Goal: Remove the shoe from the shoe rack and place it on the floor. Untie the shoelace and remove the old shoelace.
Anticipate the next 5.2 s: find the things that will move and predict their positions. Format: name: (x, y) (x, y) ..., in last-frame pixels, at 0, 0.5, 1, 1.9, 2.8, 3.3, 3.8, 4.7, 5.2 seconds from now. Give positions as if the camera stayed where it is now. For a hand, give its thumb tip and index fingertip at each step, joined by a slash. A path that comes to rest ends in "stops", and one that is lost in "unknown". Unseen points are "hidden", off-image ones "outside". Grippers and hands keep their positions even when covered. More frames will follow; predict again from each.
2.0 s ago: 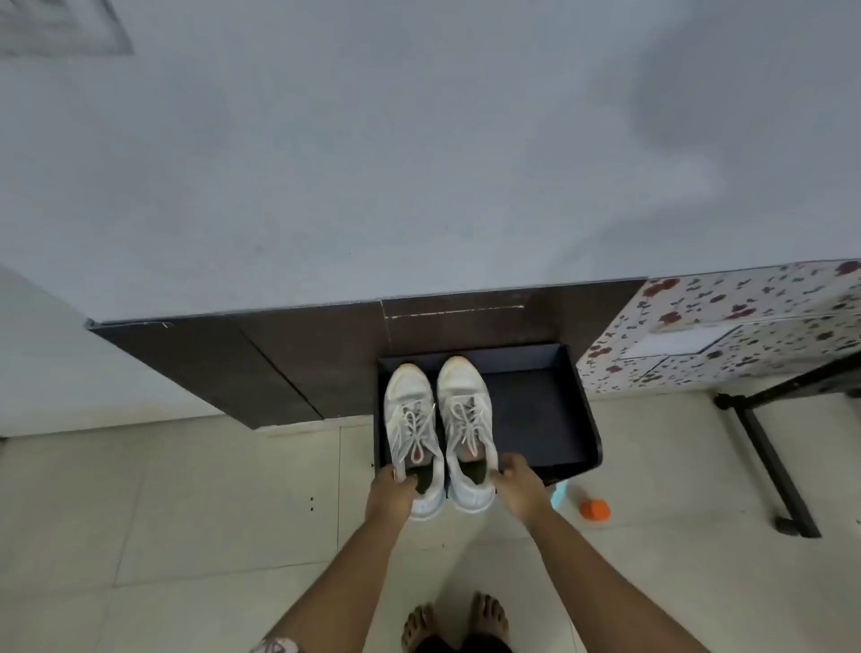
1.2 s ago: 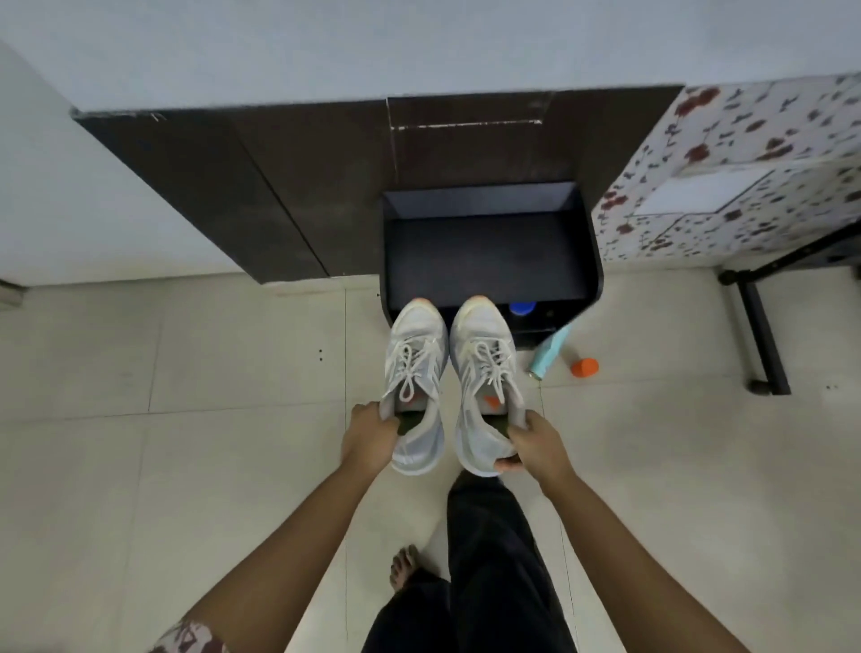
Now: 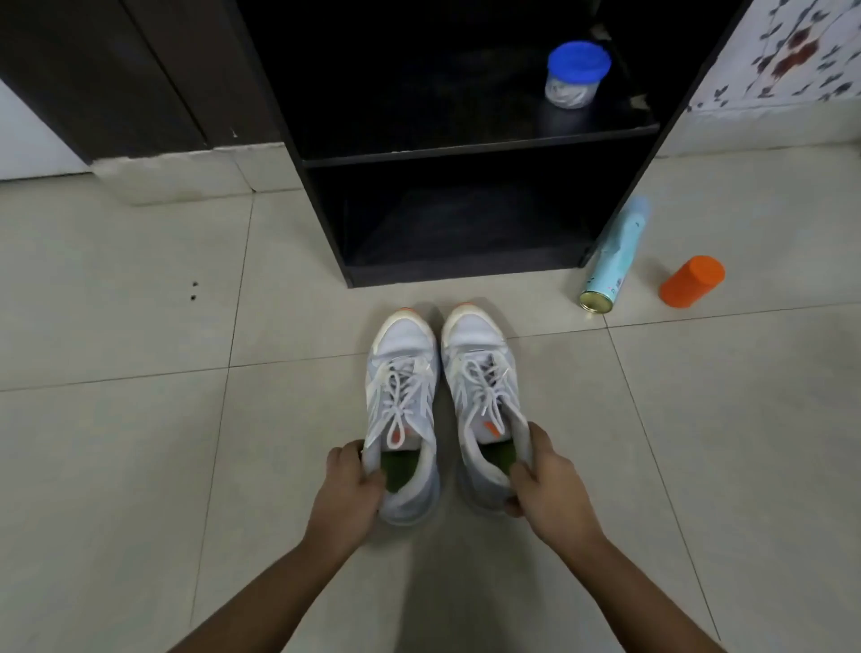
white sneaker with green insole: (402, 415) (404, 419) (421, 434) (421, 435) (421, 435) (419, 437) stops
white sneaker with green insole: (484, 407) (487, 406) (566, 403) stops
white shoelace: (397, 401) (404, 401) (424, 420) (425, 398) (421, 412) (419, 413) (408, 415) (417, 412) (408, 415)
left hand: (377, 467)/(377, 468) (393, 433)/(393, 394) (419, 448)/(416, 413) (420, 431)/(421, 426) (319, 382)/(299, 401) (421, 438)/(406, 428) (397, 434)/(403, 434) (385, 431)/(390, 431) (389, 431)/(391, 428)
right hand: (517, 462)/(515, 427) (481, 440)/(489, 402) (481, 404)/(496, 401) (464, 354)/(462, 355) (504, 362)/(529, 345) (437, 435)/(439, 391) (418, 447)/(422, 429) (452, 398)/(453, 405) (424, 421)/(427, 424)

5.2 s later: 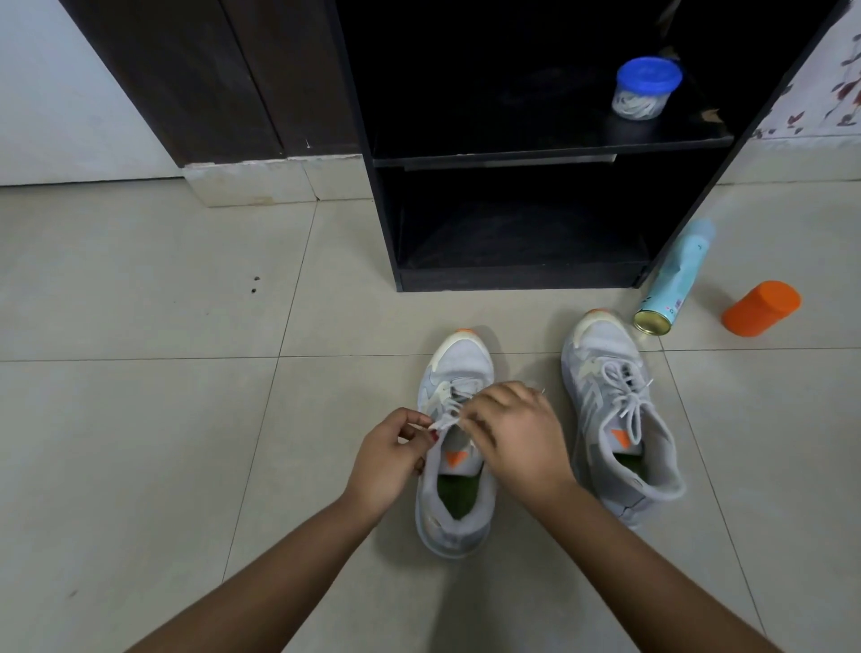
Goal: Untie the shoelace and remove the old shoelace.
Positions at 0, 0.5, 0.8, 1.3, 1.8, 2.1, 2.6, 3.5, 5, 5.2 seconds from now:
white shoelace: (451, 413) (470, 413) (478, 417) (477, 415) (458, 414) (479, 416) (458, 410) (462, 414) (474, 417) (478, 419)
left hand: (430, 428)/(431, 426) (444, 430)/(462, 419) (473, 439)/(467, 433) (457, 438)/(473, 409) (395, 406)/(401, 401) (476, 436)/(474, 427) (409, 401)/(388, 374) (438, 430)/(438, 429) (462, 430)/(472, 418) (475, 430)/(478, 418)
right hand: (467, 420)/(469, 425) (496, 422)/(502, 404) (483, 441)/(496, 434) (491, 445)/(499, 439) (493, 443)/(499, 439) (492, 443)/(501, 440) (491, 441)/(499, 440) (512, 400)/(513, 397) (483, 443)/(495, 437) (486, 446)/(493, 450)

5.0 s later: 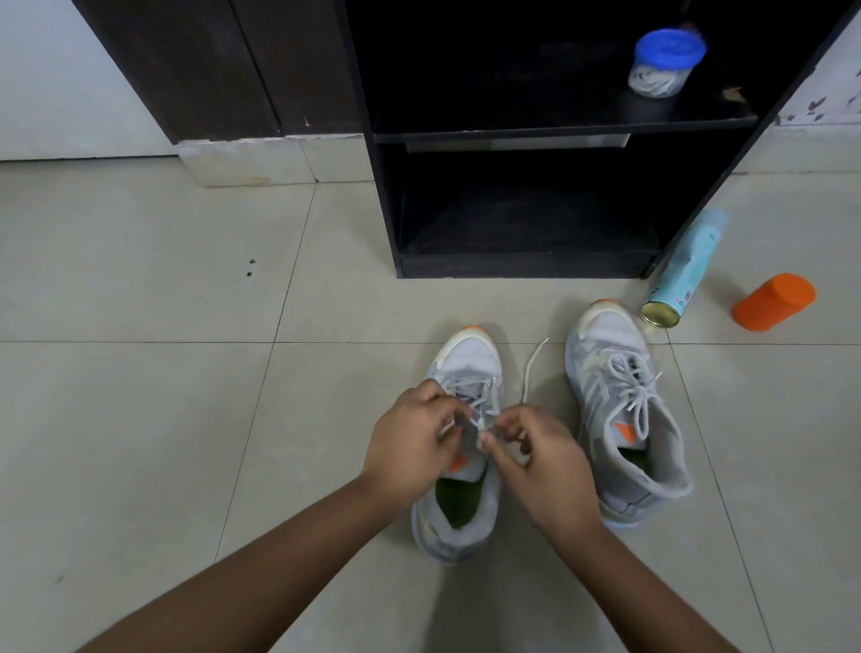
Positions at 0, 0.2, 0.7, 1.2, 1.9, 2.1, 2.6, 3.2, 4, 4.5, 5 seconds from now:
white shoelace: (475, 408) (478, 410) (472, 406) (455, 400) (442, 400) (448, 398) (454, 418) (472, 409) (455, 418) (485, 399) (460, 407)
left hand: (462, 421)/(472, 409) (475, 421)/(478, 409) (437, 408)/(455, 386) (407, 397)/(422, 368) (359, 399)/(348, 397) (413, 389)/(397, 372) (442, 421)/(447, 427) (436, 419)/(439, 428) stops
right hand: (483, 435)/(496, 429) (486, 438)/(494, 443) (501, 438)/(507, 452) (500, 438)/(506, 451) (499, 437)/(506, 450) (497, 436)/(506, 450) (462, 422)/(456, 404) (521, 404)/(509, 375) (464, 436)/(467, 437) (546, 376)/(546, 368) (463, 409)/(461, 397)

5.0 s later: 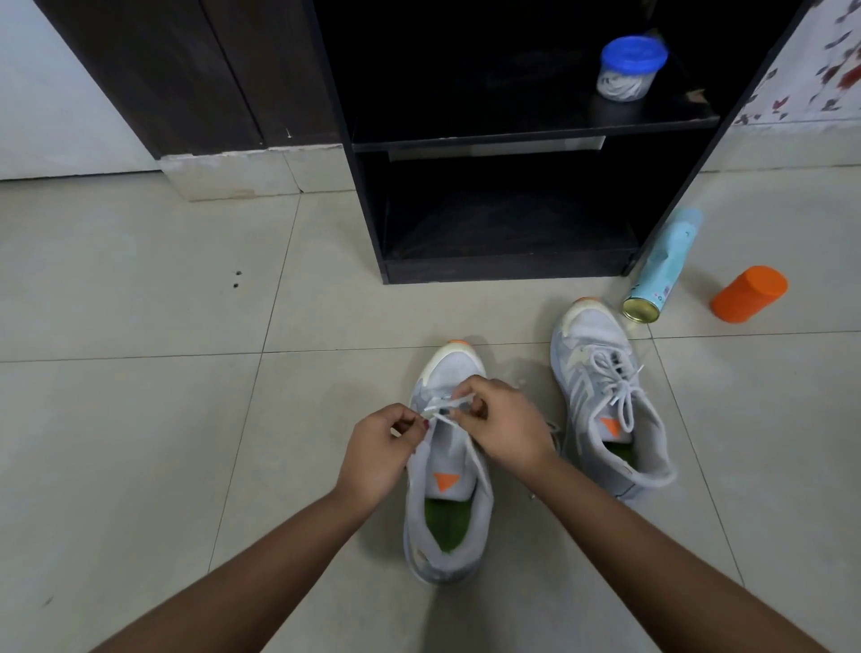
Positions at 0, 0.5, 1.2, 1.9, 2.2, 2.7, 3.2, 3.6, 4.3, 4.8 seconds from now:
white shoelace: (448, 408) (476, 413) (471, 408) (470, 409) (444, 410) (469, 402) (455, 400) (429, 403) (435, 403) (406, 407)
left hand: (423, 418)/(426, 430) (447, 428)/(454, 418) (438, 413)/(451, 404) (454, 415)/(453, 429) (360, 414)/(369, 414) (458, 416)/(458, 412) (434, 402)/(449, 380) (377, 382)/(385, 384) (399, 385)/(403, 373) (360, 387)/(360, 384)
right hand: (451, 410)/(449, 398) (464, 444)/(475, 437) (487, 449)/(493, 459) (484, 449)/(495, 457) (486, 449)/(494, 457) (480, 422)/(475, 427) (482, 428)/(484, 435) stops

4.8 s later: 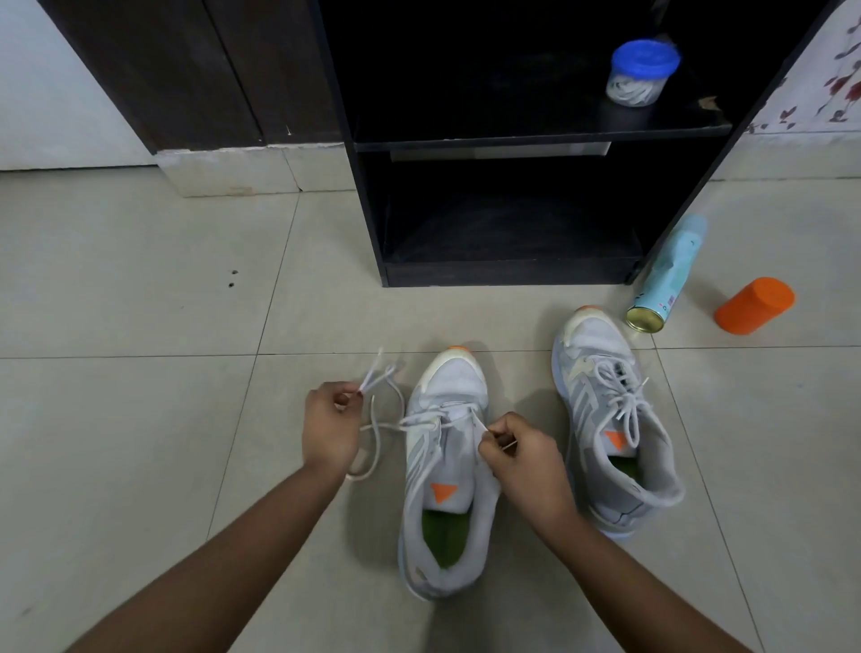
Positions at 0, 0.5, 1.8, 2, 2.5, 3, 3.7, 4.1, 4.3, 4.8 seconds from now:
white shoelace: (404, 415) (418, 411) (420, 412) (437, 411) (431, 414) (448, 409) (463, 430) (469, 449) (470, 446) (457, 412)
left hand: (356, 393)/(357, 390) (432, 429)/(431, 420) (421, 425)/(435, 423) (419, 424)/(431, 420) (422, 425)/(432, 422) (430, 417)/(432, 402) (432, 401)/(447, 387) (462, 410)/(468, 397) (461, 408)/(469, 396) (442, 377)/(461, 363)
right hand: (484, 439)/(485, 444) (443, 420)/(436, 418) (441, 435)/(449, 428) (490, 385)/(495, 394) (448, 416)/(449, 411) (502, 421)/(504, 397) (455, 477)/(465, 501) (478, 519)/(501, 528) (465, 481)/(490, 470) (484, 447)/(502, 454)

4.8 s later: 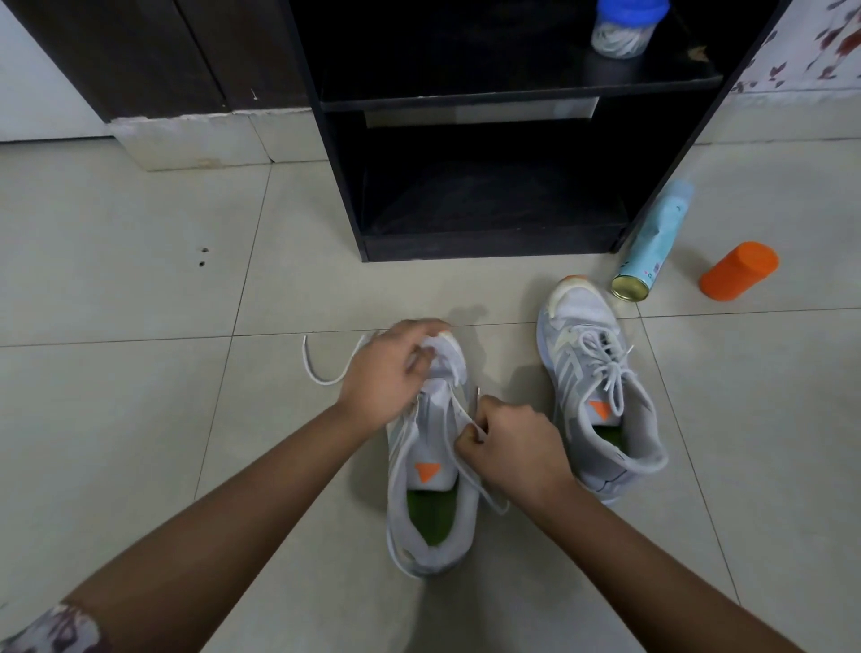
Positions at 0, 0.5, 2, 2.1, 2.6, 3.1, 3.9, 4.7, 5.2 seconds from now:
white shoelace: (441, 386) (411, 372) (410, 363) (395, 351) (382, 346) (390, 360) (439, 387) (474, 371) (479, 351)
left hand: (425, 351)/(444, 337) (374, 328)/(382, 329) (441, 376)/(454, 370) (444, 381)/(448, 384) (442, 381)/(456, 374) (367, 362)/(379, 344) (391, 394)/(398, 387) (401, 406)/(413, 407) (403, 403)/(408, 398)
right hand: (469, 421)/(487, 428) (466, 415)/(499, 435) (462, 425)/(492, 445) (464, 424)/(491, 441) (464, 428)/(495, 447) (444, 408)/(454, 394) (516, 335)/(511, 340) (537, 345)/(543, 327) (515, 332)/(516, 333)

